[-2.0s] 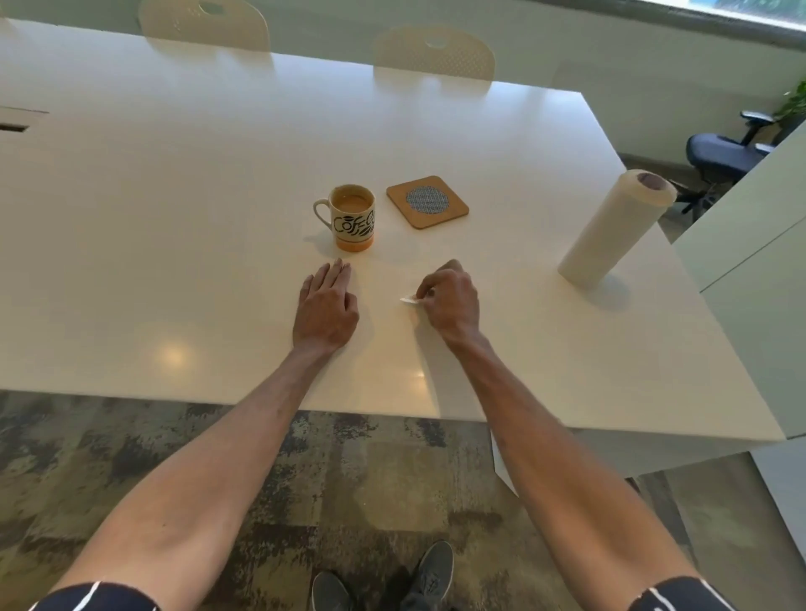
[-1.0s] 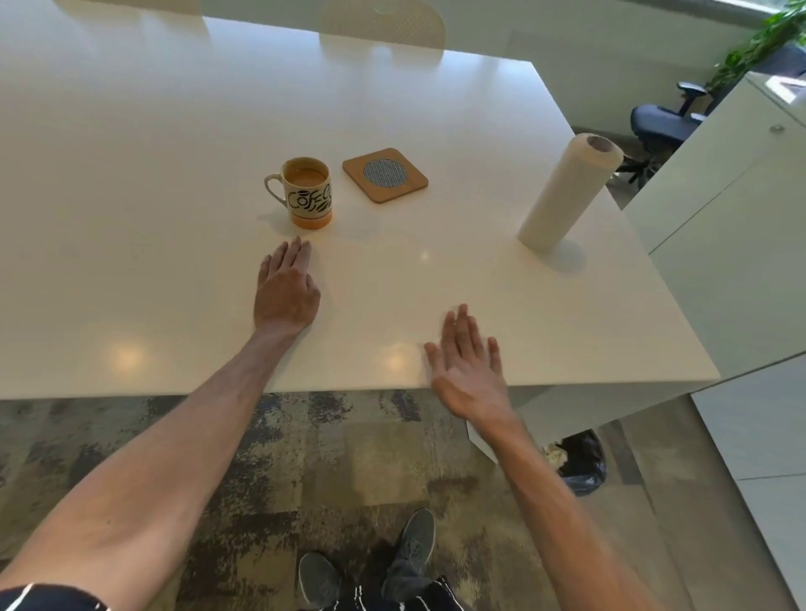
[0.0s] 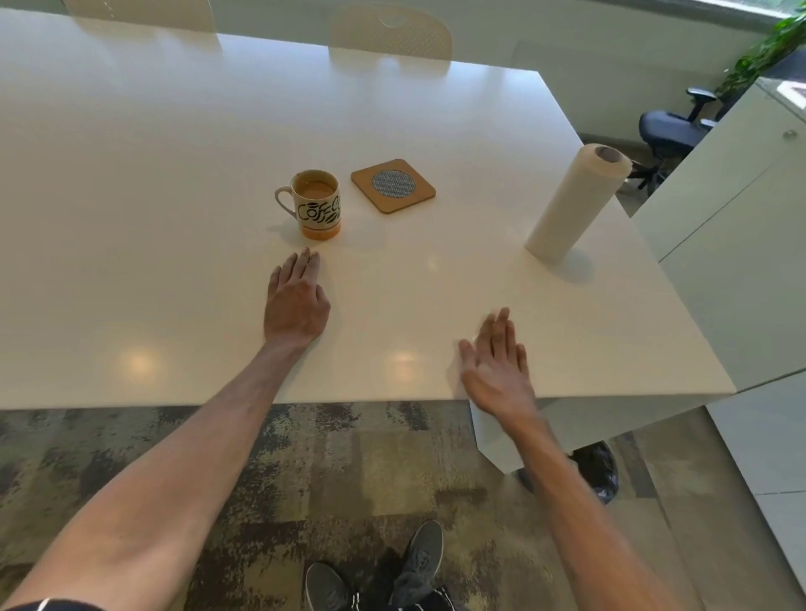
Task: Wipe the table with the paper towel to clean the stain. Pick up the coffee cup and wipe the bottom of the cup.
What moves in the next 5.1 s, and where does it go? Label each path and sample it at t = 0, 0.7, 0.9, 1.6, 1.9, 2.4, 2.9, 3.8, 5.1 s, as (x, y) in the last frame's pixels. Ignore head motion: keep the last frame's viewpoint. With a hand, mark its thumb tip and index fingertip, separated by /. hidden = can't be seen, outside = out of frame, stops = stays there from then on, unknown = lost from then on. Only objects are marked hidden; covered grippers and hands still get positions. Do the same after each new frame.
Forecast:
left hand: (310, 283)/(310, 252) (310, 281)/(310, 251) (308, 284)/(310, 251) (310, 282)/(311, 251) (311, 281)/(311, 251) (308, 281)/(308, 251) (307, 282)/(308, 249) (289, 258)/(302, 244) (281, 184)/(289, 202)
right hand: (461, 342)/(491, 314) (330, 302)/(340, 266) (340, 338)/(348, 297) (435, 288)/(456, 265) (368, 289)/(384, 260) (351, 360)/(355, 316) (418, 312)/(436, 283) (371, 291)/(353, 260) (350, 261)/(364, 243)

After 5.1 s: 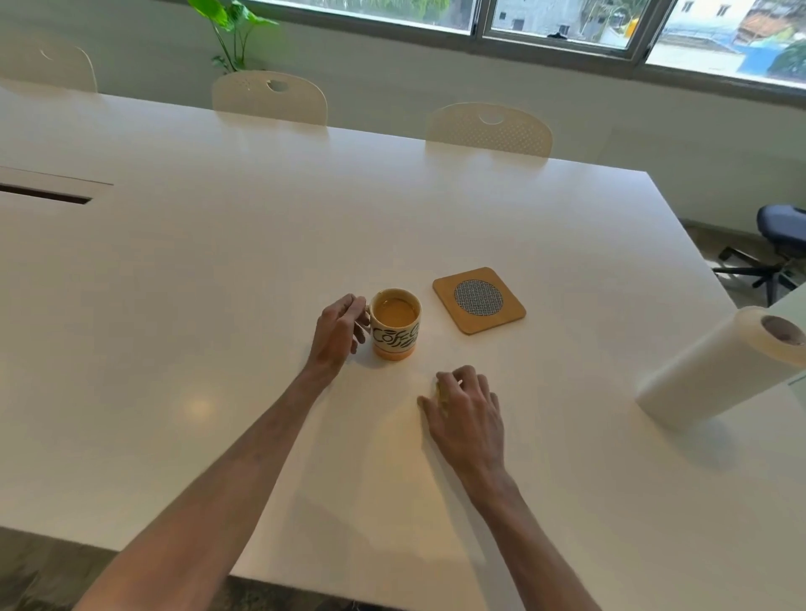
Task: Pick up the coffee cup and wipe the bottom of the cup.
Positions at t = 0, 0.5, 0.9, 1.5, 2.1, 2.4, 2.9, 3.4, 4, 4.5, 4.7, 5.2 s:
coffee mug with black lettering: (394, 325) (395, 324) (393, 306) (383, 290) (387, 296) (391, 299) (386, 295) (384, 295) (383, 298) (385, 306) (390, 305) (395, 311)
crumpled paper towel: hidden (439, 382) (447, 374) (408, 337) (387, 359) (372, 360) (433, 362) (387, 356) (440, 366) (383, 381) (391, 427) (490, 429)
left hand: (360, 301)/(364, 321) (358, 305)/(351, 321) (355, 284)/(349, 302) (342, 266)/(339, 286) (346, 273)/(342, 293) (350, 276)/(349, 295) (346, 276)/(341, 293) (342, 274)/(340, 293) (341, 277)/(336, 298) (345, 284)/(340, 304) (349, 282)/(344, 301) (355, 290)/(349, 309)
right hand: (421, 397)/(439, 375) (424, 391)/(442, 369) (451, 380)/(449, 364) (416, 350)/(407, 322) (396, 363)/(401, 328) (378, 372)/(376, 338) (442, 360)/(434, 364) (395, 366)/(385, 348) (446, 378)/(438, 368) (388, 401)/(377, 386) (411, 436)/(386, 426) (502, 442)/(486, 428)

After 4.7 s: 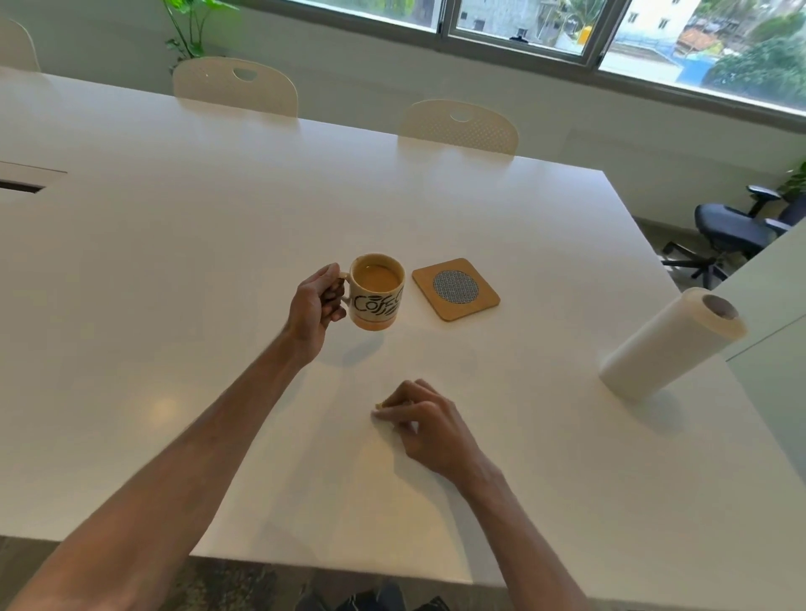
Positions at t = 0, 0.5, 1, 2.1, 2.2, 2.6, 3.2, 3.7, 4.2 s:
coffee mug with black lettering: (375, 292) (380, 299) (382, 307) (401, 308) (402, 309) (402, 302) (395, 301) (385, 297) (378, 291)
crumpled paper towel: (379, 409) (472, 407) (488, 478) (439, 333) (437, 330) (425, 330) (411, 341) (388, 343) (361, 352)
left hand: (335, 270)/(332, 289) (341, 279)/(337, 296) (343, 285)/(340, 303) (357, 287)/(357, 307) (360, 286)/(360, 306) (359, 281)/(361, 302) (351, 285)/(360, 302) (342, 282)/(349, 296) (335, 275)/(340, 293)
right hand: (399, 417)/(375, 409) (483, 418)/(469, 406) (502, 481)/(484, 479) (432, 334)/(444, 326) (429, 329)/(438, 318) (419, 331)/(421, 323) (415, 344)/(408, 333) (391, 349)/(384, 334) (365, 359)/(356, 346)

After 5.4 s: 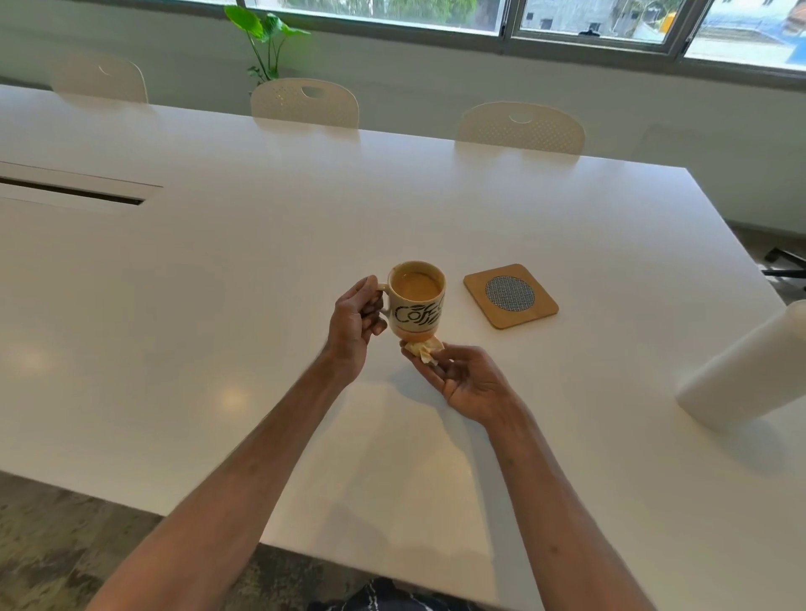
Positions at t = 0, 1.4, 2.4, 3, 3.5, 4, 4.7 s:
coffee mug with black lettering: (416, 301) (428, 299) (430, 296) (431, 297) (426, 293) (422, 293) (415, 293)
crumpled paper towel: (423, 348) (450, 333) (437, 354) (446, 335) (440, 314) (419, 334) (412, 337)
left hand: (375, 283)/(377, 300) (386, 281)/(390, 297) (388, 281)/(393, 295) (390, 283)/(392, 302) (385, 282)/(386, 299) (381, 281)/(382, 299) (373, 281)/(375, 300)
right hand: (431, 361)/(418, 347) (449, 345)/(441, 320) (442, 360)/(433, 347) (454, 330)/(458, 328) (442, 309)/(455, 301) (418, 352)/(416, 343) (412, 358)/(406, 344)

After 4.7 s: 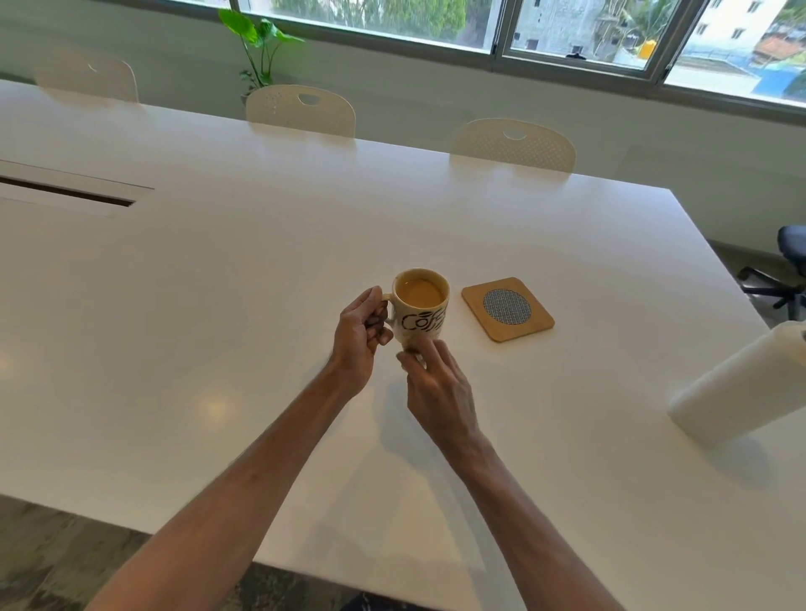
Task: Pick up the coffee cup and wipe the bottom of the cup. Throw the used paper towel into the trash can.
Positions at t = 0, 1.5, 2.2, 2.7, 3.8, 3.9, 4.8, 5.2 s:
coffee mug with black lettering: (419, 306) (415, 321) stops
crumpled paper towel: (413, 349) (433, 358) (433, 359) (423, 355) (467, 375) (488, 384) outside outside
left hand: (377, 293)/(380, 312) (379, 307)/(377, 320) (380, 305)/(386, 323) (377, 302)/(383, 316) (506, 370)/(509, 381) (532, 390)/(533, 397) outside outside
right hand: (413, 370)/(407, 357) (438, 344)/(439, 307) (436, 349)/(443, 315) (439, 352)/(440, 311) (539, 411)/(530, 394) (565, 430)/(555, 410) outside outside

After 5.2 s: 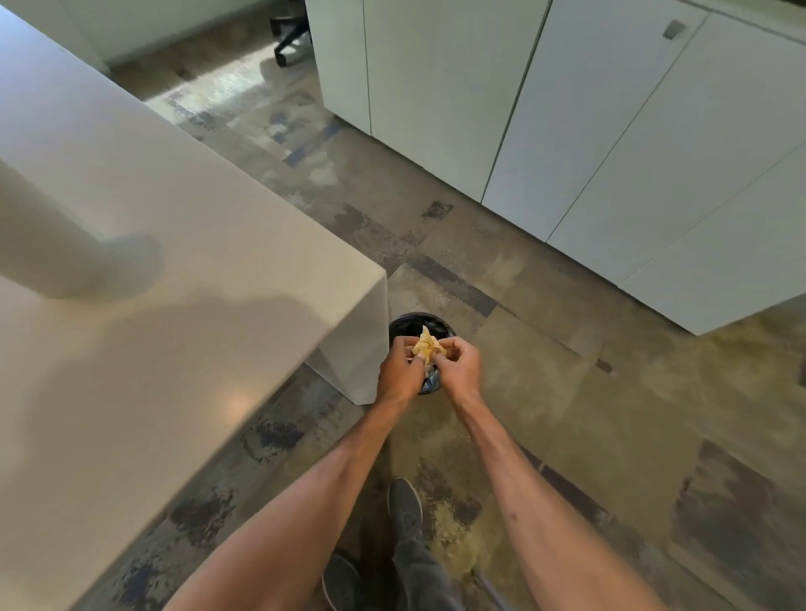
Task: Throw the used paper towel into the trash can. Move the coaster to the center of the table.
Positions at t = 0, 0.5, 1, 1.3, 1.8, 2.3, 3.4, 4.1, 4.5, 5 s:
left hand: (420, 355)/(419, 343) (429, 332)/(417, 324) (433, 346)/(426, 328) (432, 349)/(425, 325) (412, 389)/(402, 344) (243, 426)/(223, 356) outside outside outside outside
right hand: (435, 354)/(433, 348) (435, 335)/(437, 338) (439, 357)/(445, 336) (439, 354)/(449, 328) (446, 380)/(452, 336) (296, 399)/(297, 333) outside outside outside outside

